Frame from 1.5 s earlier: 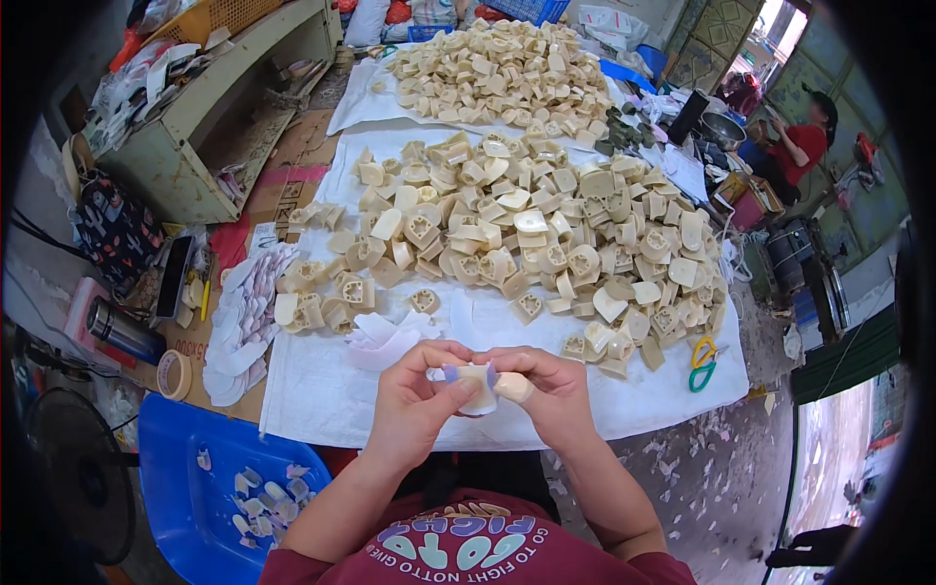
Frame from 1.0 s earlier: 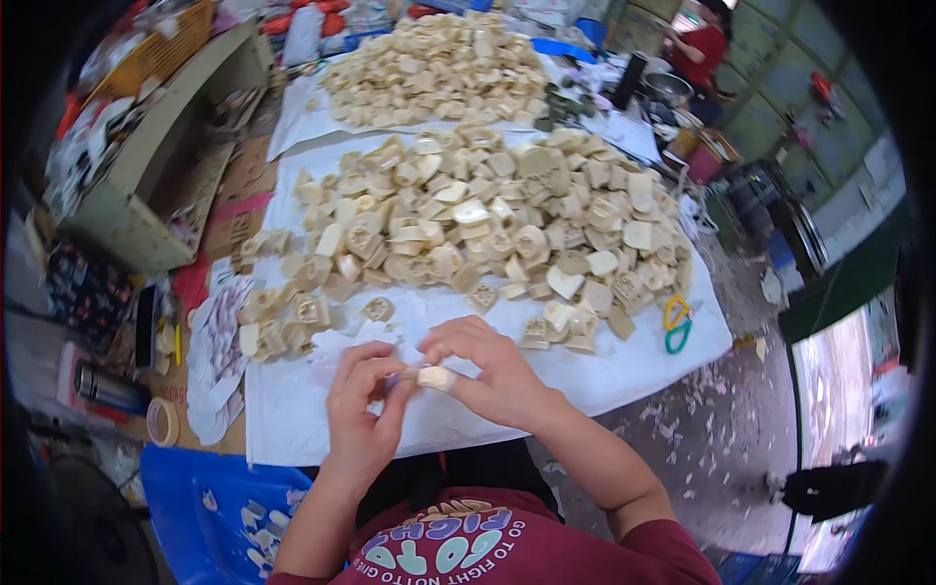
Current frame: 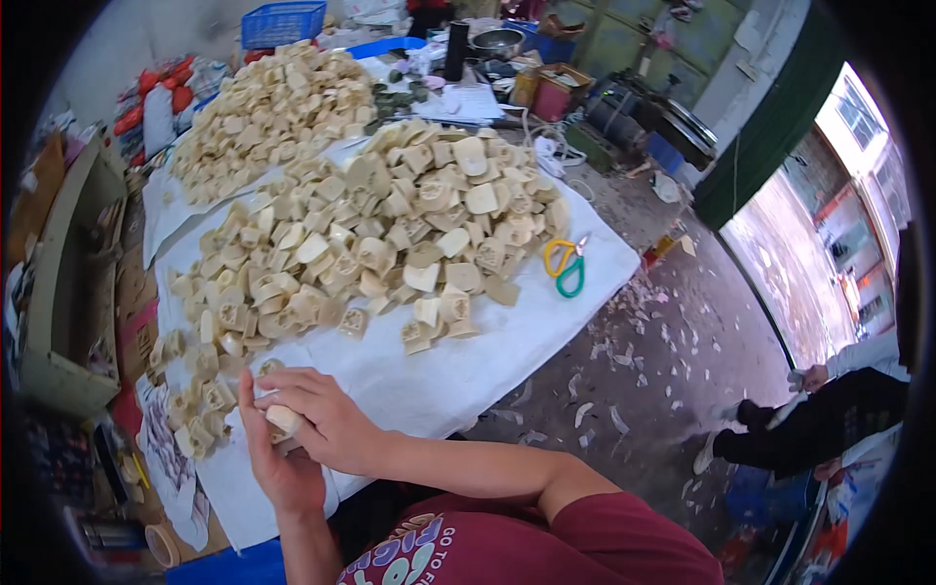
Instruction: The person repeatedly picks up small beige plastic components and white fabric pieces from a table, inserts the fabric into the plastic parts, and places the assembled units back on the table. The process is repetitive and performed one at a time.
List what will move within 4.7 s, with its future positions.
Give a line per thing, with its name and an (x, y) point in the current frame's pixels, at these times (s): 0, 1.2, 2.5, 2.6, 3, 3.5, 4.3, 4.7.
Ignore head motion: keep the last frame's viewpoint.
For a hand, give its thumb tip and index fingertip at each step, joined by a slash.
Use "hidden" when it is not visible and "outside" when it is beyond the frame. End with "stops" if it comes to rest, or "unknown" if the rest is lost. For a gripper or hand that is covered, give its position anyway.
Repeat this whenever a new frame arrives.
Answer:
beige plastic heel block: (275, 426) hidden (305, 416) (300, 412) (293, 414) (302, 411) (299, 433) (297, 446)
lavender-white fabric strip: hidden hidden (315, 432) (311, 428) (305, 428) (291, 408) (293, 437) (294, 446)
left hand: (252, 415)/(245, 372) (316, 451)/(283, 395) (322, 418)/(275, 409) (321, 412)/(275, 407) (317, 409)/(277, 407) (301, 428)/(258, 397) (323, 450)/(283, 399) (327, 457)/(280, 415)
right hand: (282, 424)/(262, 397) (314, 412)/(308, 412) (301, 383)/(291, 389) (294, 386)/(287, 381) (304, 400)/(285, 388) (309, 403)/(311, 426) (313, 434)/(307, 428) (312, 436)/(308, 436)

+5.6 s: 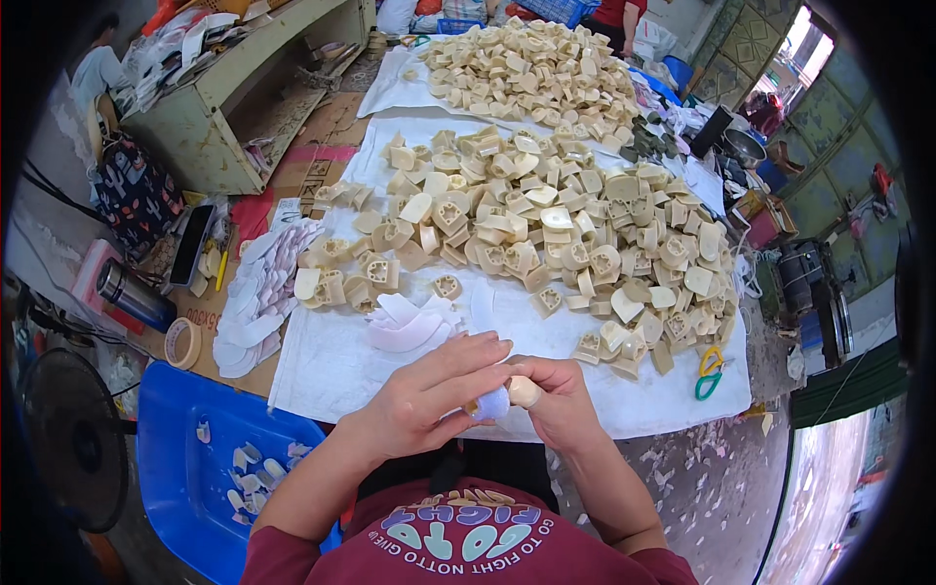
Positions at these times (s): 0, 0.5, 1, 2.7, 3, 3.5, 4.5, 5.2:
beige plastic heel block: (481, 404) (284, 394) hidden hidden hidden hidden hidden hidden
lavender-white fabric strip: (491, 404) (287, 384) hidden hidden hidden hidden hidden hidden
beige plastic heel block: hidden hidden hidden (605, 265) (622, 271) (520, 354) (515, 419) (513, 384)
lavender-white fabric strip: hidden hidden hidden (451, 328) (493, 308) (528, 298) (498, 378) (483, 362)
left hand: (479, 413)/(505, 366) (306, 405)/(282, 370) (324, 415)/(289, 382) (420, 323)/(446, 311) (467, 300)/(487, 287) (500, 286)/(521, 275) (459, 375)/(510, 335) (485, 364)/(501, 349)
right hand: (509, 385)/(494, 384) (446, 419)/(439, 398) (427, 424)/(415, 404) (596, 275)/(609, 251) (627, 274)/(624, 260) (524, 377)/(532, 331) (536, 423)/(541, 406) (530, 399)/(541, 382)

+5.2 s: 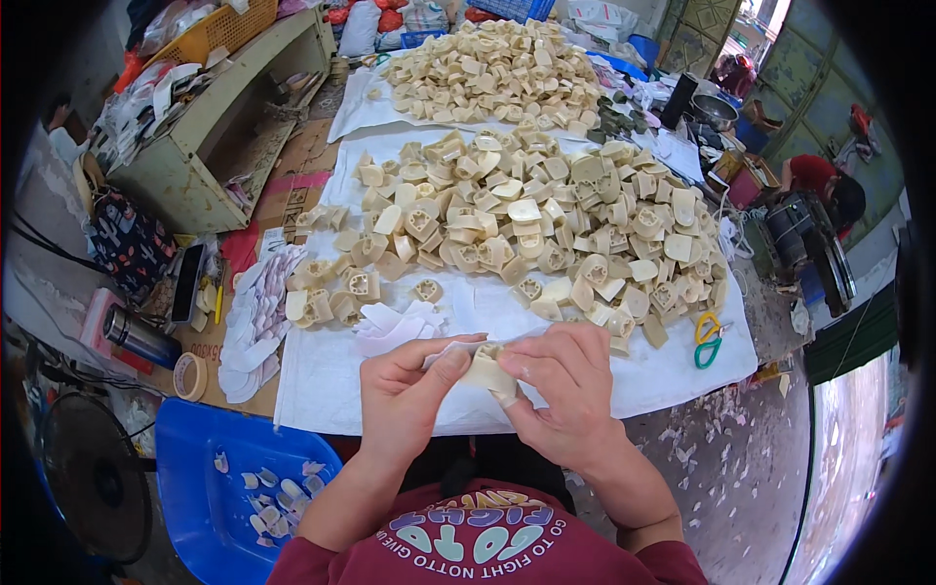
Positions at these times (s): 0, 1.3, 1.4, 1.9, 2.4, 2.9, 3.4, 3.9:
beige plastic heel block: (487, 370) (493, 369) (487, 371) (489, 382) (484, 413) (478, 366) (478, 382) (474, 381)
lavender-white fabric strip: (455, 352) (472, 369) (471, 357) (470, 379) (505, 396) (470, 372) (496, 383) (462, 380)
left hand: (456, 354)/(473, 339) (462, 360)/(481, 343) (462, 364)/(478, 349) (469, 386)/(473, 376) (464, 431)/(466, 424) (462, 389)/(469, 375) (480, 383)/(470, 364) (473, 387)/(470, 374)
right hand: (507, 384)/(510, 364) (493, 380)/(495, 359) (487, 384)/(490, 363) (491, 398)/(499, 376) (534, 395)/(511, 370) (490, 392)/(488, 360) (503, 392)/(500, 368) (491, 382)/(494, 374)

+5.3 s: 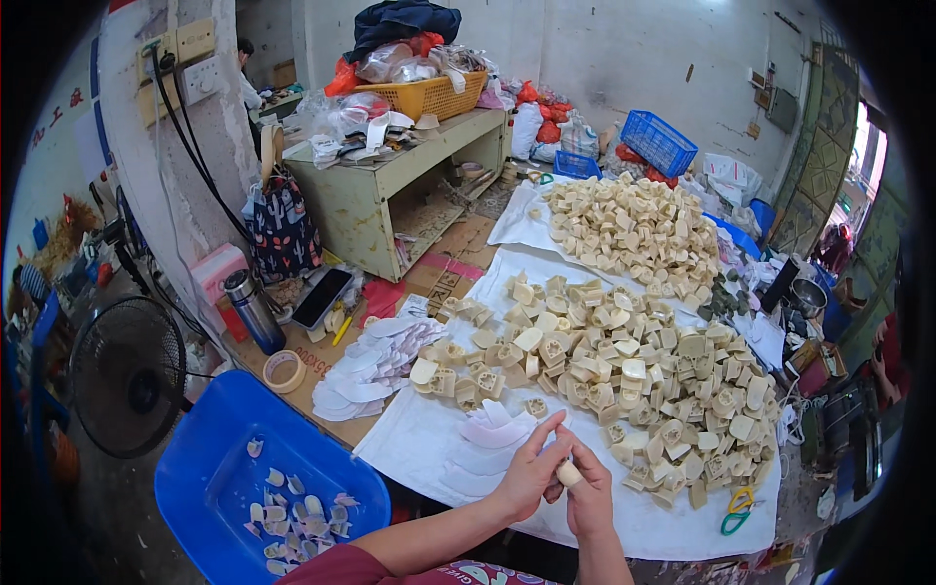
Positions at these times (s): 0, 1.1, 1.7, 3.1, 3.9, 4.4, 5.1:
beige plastic heel block: hidden (551, 491) (561, 472) (580, 456) (552, 492) (289, 477) hidden
lavender-white fabric strip: hidden (540, 493) (551, 479) (583, 446) (547, 496) (296, 478) hidden
left hand: (567, 442)/(562, 415) (533, 497)/(577, 467) (552, 488)/(573, 452) (578, 461)/(581, 431) (560, 458)/(572, 454) (298, 478)/(283, 460) (551, 465)/(561, 471)
right hand: (557, 472)/(563, 434) (570, 481)/(557, 469) (577, 466)/(570, 452) (592, 454)/(590, 429) (566, 473)/(543, 495) (505, 452)/(510, 439) (591, 488)/(600, 469)

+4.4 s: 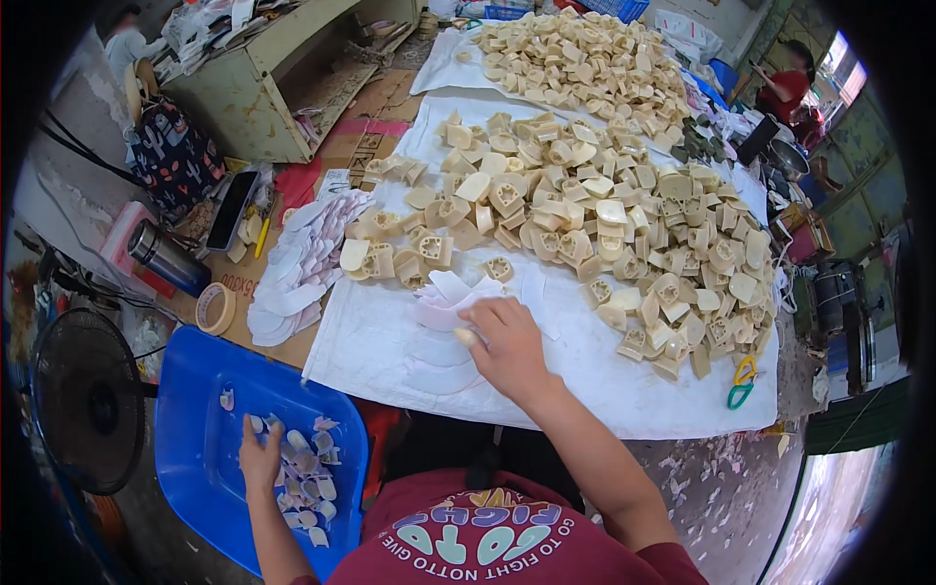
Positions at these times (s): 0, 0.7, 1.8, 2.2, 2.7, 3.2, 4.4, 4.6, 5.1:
beige plastic heel block: hidden hidden (547, 381) (555, 379) (564, 353) (556, 354) (558, 369) (552, 384) (558, 381)
lavender-white fabric strip: hidden (531, 347) (524, 342) (520, 343) (534, 335) (539, 352) (552, 363) (554, 365) (584, 372)
left hand: (268, 424)/(249, 410) (530, 342)/(543, 346) (498, 331)/(534, 309) (503, 336)/(541, 307) (529, 336)/(549, 320) (532, 353)/(545, 333) (550, 359)/(555, 348) (538, 382)/(540, 367) (528, 398)/(554, 386)
right hand: (471, 334)/(473, 317) (582, 364)/(589, 341) (556, 389)/(574, 362) (563, 390)/(579, 365) (573, 373)/(587, 347) (569, 372)/(574, 351) (546, 379)/(557, 365) (553, 397)/(572, 350) (602, 391)/(590, 367)

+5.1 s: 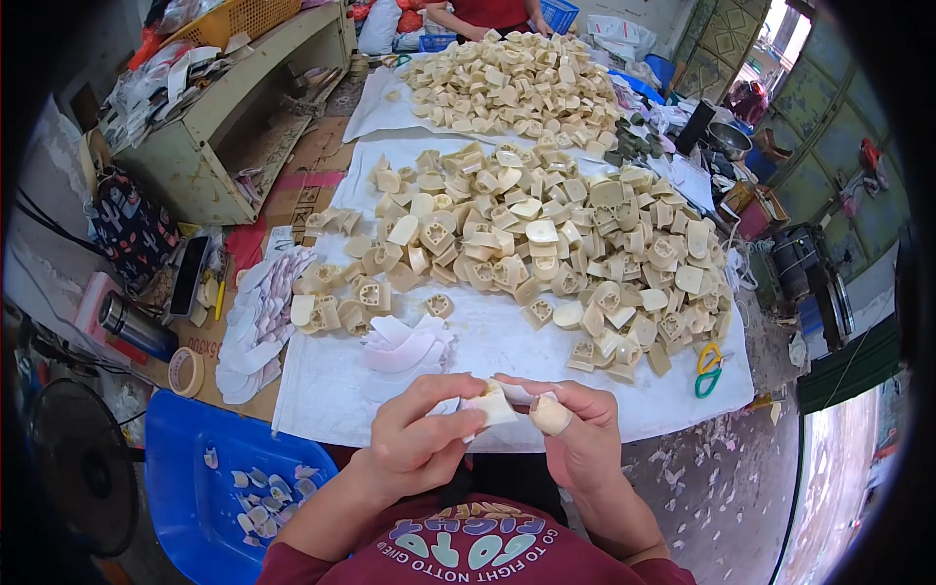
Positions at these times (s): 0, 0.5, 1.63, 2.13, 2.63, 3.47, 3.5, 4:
beige plastic heel block: (490, 407) (491, 384) (481, 381) (460, 373) (471, 367) (487, 385) (486, 384) (490, 405)
lavender-white fabric strip: (515, 395) (486, 377) (468, 377) (458, 389) (465, 385) (476, 377) (475, 376) (479, 405)
left hand: (467, 425)/(482, 413) (483, 394)/(479, 382) (478, 383)/(477, 372) (437, 347)/(467, 329) (464, 340)/(456, 310) (476, 407)/(465, 324) (480, 408)/(467, 323) (471, 413)/(502, 374)
right hand: (536, 410)/(520, 389) (500, 398)/(507, 374) (497, 384)/(496, 378) (483, 387)/(480, 349) (479, 361)/(471, 330) (487, 390)/(480, 353) (489, 389)/(479, 353) (506, 388)/(494, 377)

